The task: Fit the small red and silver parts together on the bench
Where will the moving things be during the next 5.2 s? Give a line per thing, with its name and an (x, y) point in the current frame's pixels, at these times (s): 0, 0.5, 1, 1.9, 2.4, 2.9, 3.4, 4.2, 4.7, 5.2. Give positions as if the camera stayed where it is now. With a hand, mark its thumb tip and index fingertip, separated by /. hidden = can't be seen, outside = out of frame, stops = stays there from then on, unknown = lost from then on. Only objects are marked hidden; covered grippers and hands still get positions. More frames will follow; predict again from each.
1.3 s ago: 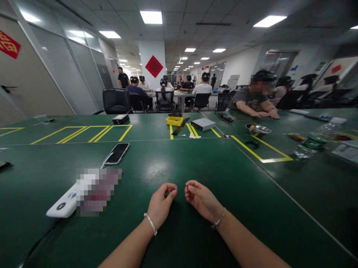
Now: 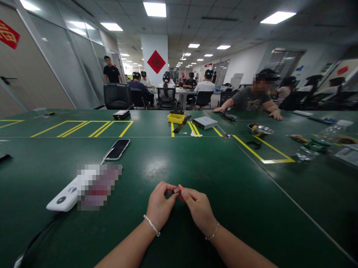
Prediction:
small orange-red cap: (180, 189) (225, 169) hidden hidden hidden (258, 179) (258, 179) hidden hidden hidden
small silver and dark red part: (176, 191) (222, 170) (258, 177) hidden hidden hidden hidden (175, 191) stops
left hand: (177, 193)/(176, 192) (174, 193)/(175, 187) (173, 197)/(177, 189) (175, 199)/(178, 182) (176, 199)/(180, 188) (177, 196)/(180, 189) (179, 194)/(180, 195) (175, 194)/(176, 192) (176, 194)/(177, 190) (176, 194)/(177, 190)
right hand: (184, 192)/(177, 189) (225, 171)/(223, 168) (260, 177)/(261, 176) (251, 176)/(248, 166) (252, 175)/(250, 172) (225, 172)/(223, 169) (183, 197)/(179, 192) (246, 178)/(243, 178) (190, 185)/(189, 185) (189, 186)/(188, 184)

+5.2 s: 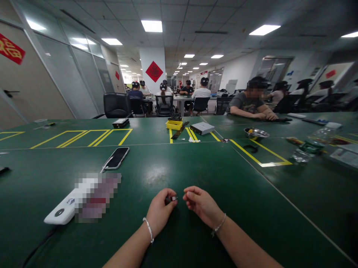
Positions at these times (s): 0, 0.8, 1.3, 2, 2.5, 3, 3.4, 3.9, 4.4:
small orange-red cap: hidden hidden hidden (179, 196) (230, 174) (246, 180) (261, 185) hidden hidden
small silver and dark red part: (174, 199) (177, 200) (178, 199) (175, 198) (226, 175) (242, 180) (257, 184) hidden hidden
left hand: (175, 202)/(176, 197) (177, 203)/(178, 200) (178, 203)/(178, 199) (176, 200)/(175, 199) (170, 201)/(170, 192) (171, 203)/(172, 195) (177, 209)/(177, 194) stops
right hand: (188, 193)/(187, 191) (184, 196)/(188, 194) (183, 192)/(185, 194) (187, 190)/(179, 196) (228, 175)/(226, 174) (257, 181)/(258, 182) (195, 195)/(192, 181) (249, 181)/(246, 172) (251, 180)/(247, 178)

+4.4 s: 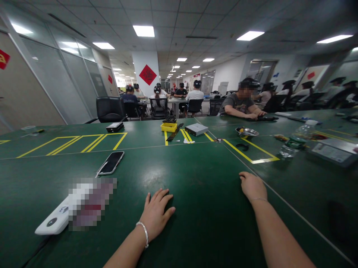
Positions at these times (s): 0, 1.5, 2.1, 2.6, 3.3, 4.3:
small orange-red cap: hidden (219, 179) (182, 194) (182, 193) (180, 193) (173, 195)
left hand: (172, 207)/(174, 197) (170, 198)/(169, 195) (172, 199)/(172, 198) (169, 194)/(172, 204) (174, 202)/(174, 199) (172, 201)/(171, 201)
right hand: (243, 177)/(240, 175) (218, 182)/(216, 180) (185, 190)/(182, 196) (185, 190)/(184, 192) (183, 191)/(184, 193) (181, 191)/(174, 195)

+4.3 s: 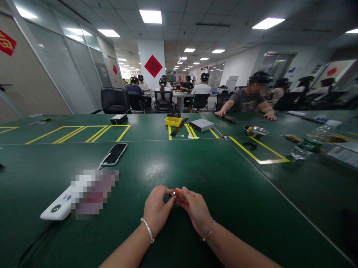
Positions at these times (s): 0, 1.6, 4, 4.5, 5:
left hand: (173, 197)/(173, 196) (173, 204)/(174, 193) (177, 210)/(180, 194) stops

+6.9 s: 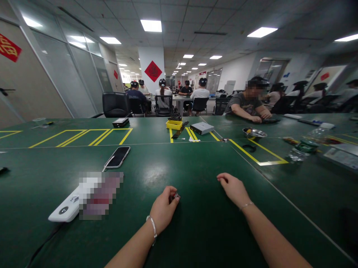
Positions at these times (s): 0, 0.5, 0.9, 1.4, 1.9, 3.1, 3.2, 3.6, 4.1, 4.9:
small orange-red cap: hidden (183, 193) (185, 192) (183, 192) (181, 191) hidden hidden hidden (289, 194) (289, 194)
small silver and dark red part: (177, 196) (177, 194) (178, 194) (178, 194) (178, 193) (199, 182) (220, 175) (251, 183) (290, 195) hidden
left hand: (177, 197)/(177, 192) (178, 195)/(181, 194) (178, 198)/(179, 193) (178, 197)/(180, 194) (179, 195)/(179, 194) (177, 202)/(179, 192) (177, 202)/(178, 192) (177, 205)/(179, 194) (177, 205)/(179, 194) (182, 218)/(184, 195)
right hand: (221, 180)/(217, 180) (185, 194)/(184, 189) (186, 194)/(187, 192) (185, 197)/(184, 190) (182, 196)/(181, 189) (201, 181)/(202, 177) (221, 174)/(221, 171) (288, 193)/(282, 189) (256, 180)/(253, 174) (272, 187)/(271, 178)

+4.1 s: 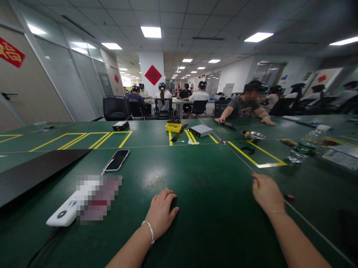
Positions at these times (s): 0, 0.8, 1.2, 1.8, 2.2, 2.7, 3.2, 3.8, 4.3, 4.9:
small orange-red cap: (292, 197) (292, 197) (292, 197) (292, 197) (292, 197) (292, 197) (244, 193) (197, 189) (184, 193) (180, 187)
small silver and dark red part: (288, 197) hidden hidden hidden (230, 179) (180, 202) (176, 200) (177, 199) (177, 198) (176, 193)
left hand: (175, 208)/(178, 197) (180, 221)/(182, 197) (179, 211)/(182, 198) (179, 211)/(181, 200) (179, 208)/(180, 200) (180, 205)/(181, 205) (174, 195)/(177, 207) (179, 202)/(178, 205) (176, 200)/(180, 199) (175, 195)/(179, 198)
right hand: (254, 181)/(251, 176) (270, 189)/(269, 180) (279, 196)/(274, 191) (276, 190)/(273, 184) (232, 184)/(228, 177) (197, 196)/(193, 184) unknown

